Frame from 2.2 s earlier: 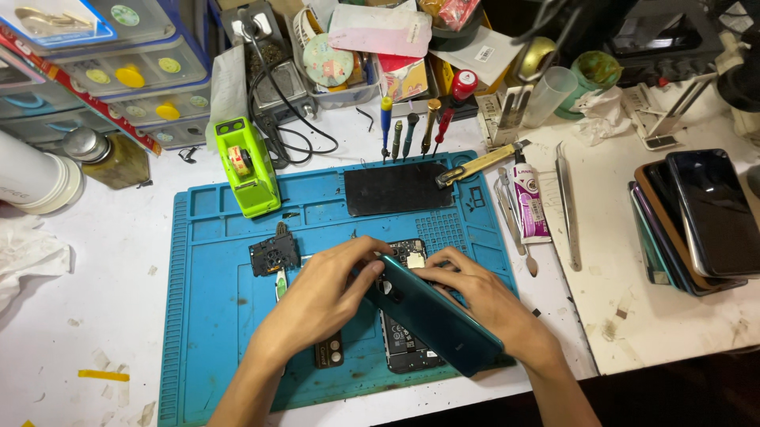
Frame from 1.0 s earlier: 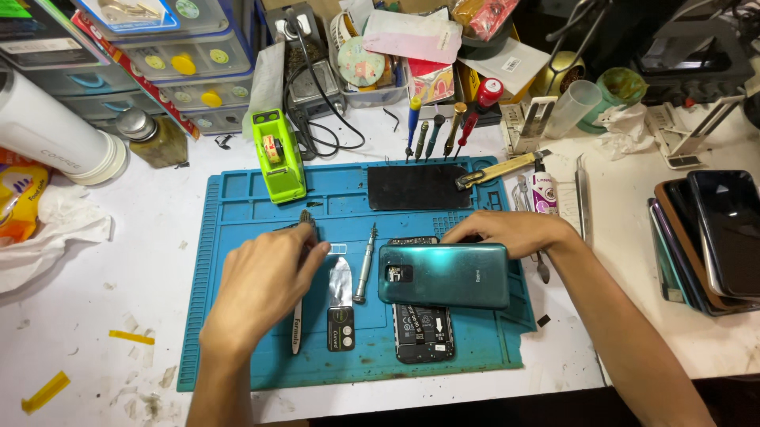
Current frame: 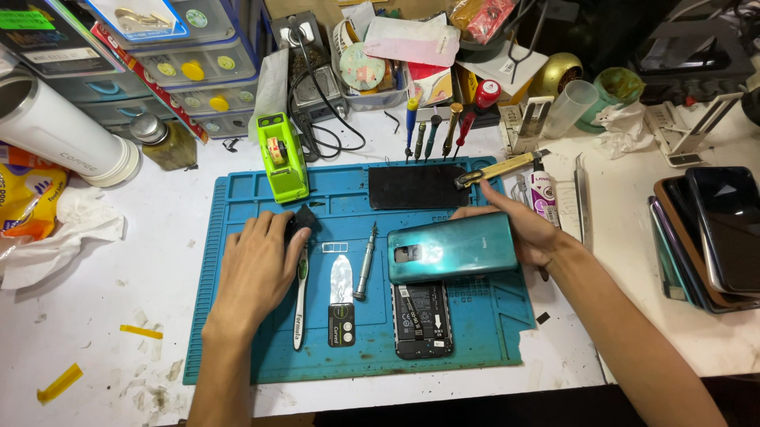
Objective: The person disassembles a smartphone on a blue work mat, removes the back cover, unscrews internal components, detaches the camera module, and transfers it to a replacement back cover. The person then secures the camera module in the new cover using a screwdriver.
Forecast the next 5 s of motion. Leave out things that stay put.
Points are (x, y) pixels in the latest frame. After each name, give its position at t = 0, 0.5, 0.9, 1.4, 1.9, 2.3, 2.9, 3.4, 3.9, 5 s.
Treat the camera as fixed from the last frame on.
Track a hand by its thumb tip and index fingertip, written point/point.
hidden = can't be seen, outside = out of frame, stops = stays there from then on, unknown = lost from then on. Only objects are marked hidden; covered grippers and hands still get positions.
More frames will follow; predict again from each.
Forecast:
teal phone back cover: (452, 247) (437, 279) (449, 278) (446, 281) (454, 278) stops
black camera module cover: (303, 224) (361, 219) (398, 230) (416, 231) (418, 229) (426, 225) (447, 213) (440, 229) (429, 239) (423, 240)
left hand: (308, 229)/(293, 218) (350, 203)/(381, 188) (393, 213)/(394, 201) (403, 226)/(399, 218) (397, 220)/(404, 210) (400, 228)/(404, 223) (403, 258)/(401, 260) (404, 259)/(400, 261) (401, 263)/(398, 262) (409, 243)/(409, 234)
right hand: (480, 179)/(453, 218) (457, 261)/(433, 244) (455, 264)/(438, 251) (450, 274)/(444, 262) (443, 236)/(432, 224) (449, 237)/(436, 192) (448, 229)/(440, 224) (451, 226)/(432, 211) (438, 247)/(433, 220) (433, 239)/(426, 223)

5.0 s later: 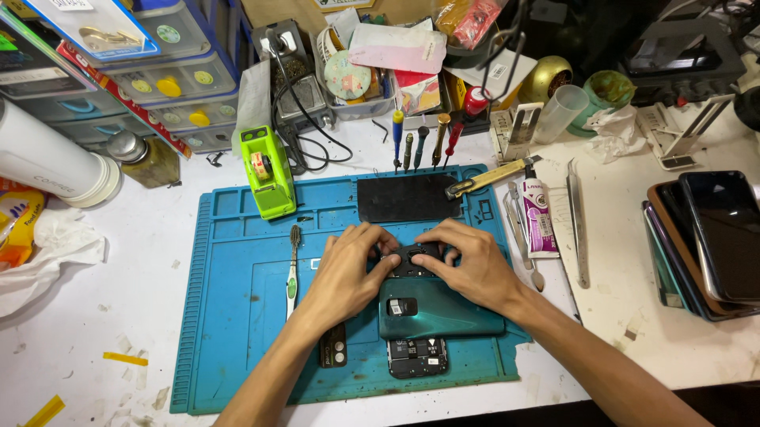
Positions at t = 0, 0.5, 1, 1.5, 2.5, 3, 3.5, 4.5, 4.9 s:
left hand: (396, 262)/(397, 253) (388, 257)/(391, 252) (384, 254)/(387, 252) (382, 257)/(385, 258) (387, 259)/(390, 257) (386, 260)/(392, 256) (387, 260)/(391, 256) (354, 276)/(377, 275) (350, 277)/(362, 282)
right hand: (421, 257)/(414, 241) (432, 256)/(419, 240) (427, 256)/(415, 241) (427, 261)/(416, 248) (427, 270)/(422, 247) (427, 270)/(422, 249) (430, 267)/(428, 257) (423, 270)/(402, 274) (418, 295)/(395, 285)

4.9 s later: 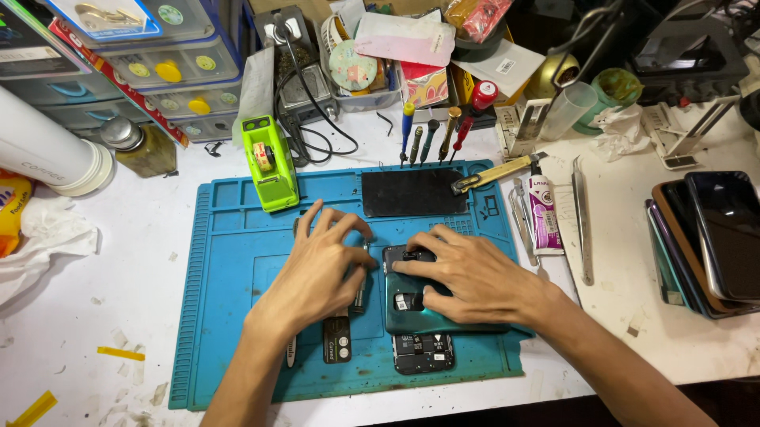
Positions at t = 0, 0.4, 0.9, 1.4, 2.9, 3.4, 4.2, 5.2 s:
silver precision screwdriver: (361, 281) (365, 263) (388, 261) (395, 257) (393, 249) (392, 250) (386, 240) (387, 250)
left hand: (358, 270)/(370, 274) (374, 266)/(350, 284) (390, 269)/(376, 269) (394, 265)/(384, 266) (389, 254)/(383, 252) (388, 253)/(383, 251) (380, 241)/(374, 243) (401, 251)/(386, 245)
right hand: (429, 289)/(403, 278) (426, 273)/(404, 269) (421, 252)/(410, 231) (427, 244)/(410, 233) (435, 237)/(429, 237) (431, 241)/(426, 240) (433, 241)/(433, 237) (430, 246)/(435, 241)

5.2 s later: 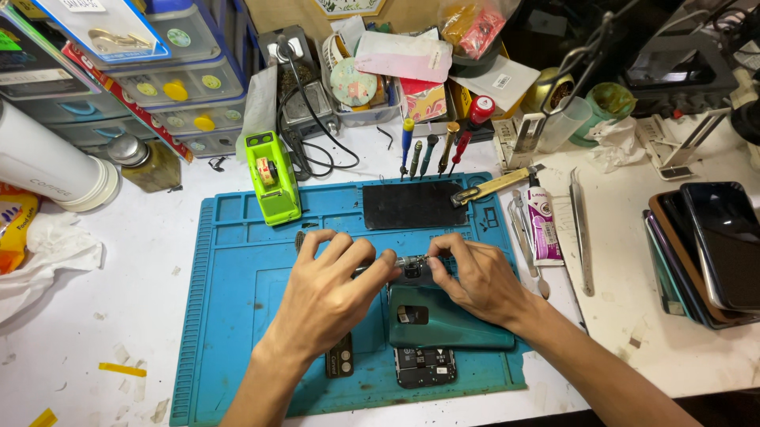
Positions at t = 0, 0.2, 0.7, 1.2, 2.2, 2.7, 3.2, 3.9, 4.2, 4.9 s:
left hand: (402, 265)/(388, 260) (403, 266)/(377, 273) (388, 259)/(372, 268) (394, 251)/(381, 258) (398, 268)/(408, 247) (401, 264)/(407, 246) (404, 261)/(411, 249) (414, 235)/(388, 232) (412, 248)/(388, 247) (369, 255)/(360, 262)
right hand: (431, 259)/(435, 254) (430, 262)/(434, 257) (432, 269)/(421, 255) (419, 303)/(413, 288) (415, 306)/(421, 296) (416, 307)/(420, 297) (419, 312)/(421, 297) (450, 294)/(432, 290) (447, 295)/(431, 290) (436, 306)/(410, 288)

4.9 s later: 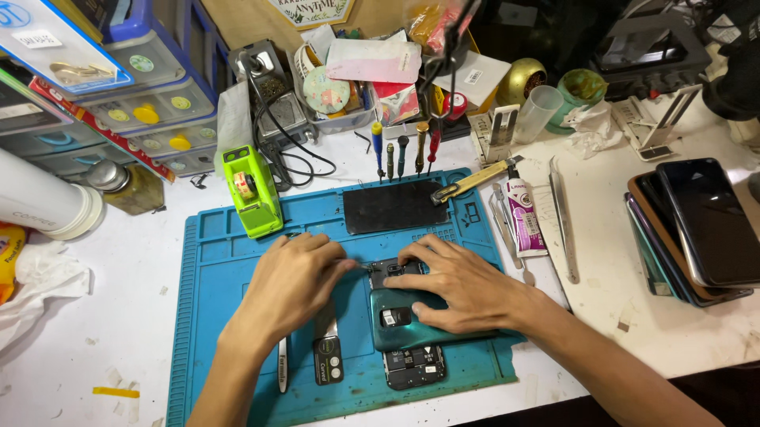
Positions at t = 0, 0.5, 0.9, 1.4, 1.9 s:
silver precision screwdriver: (360, 267) (338, 271) (340, 264) (372, 269) (363, 266)
left hand: (349, 261)/(341, 268) (339, 267)/(335, 269) (345, 270)/(343, 265) (366, 273)/(365, 269) (359, 264)/(354, 265)
right hand: (419, 306)/(393, 290) (420, 297)/(391, 289) (416, 272)/(398, 267) (404, 271)/(395, 272) (408, 264)/(399, 260)

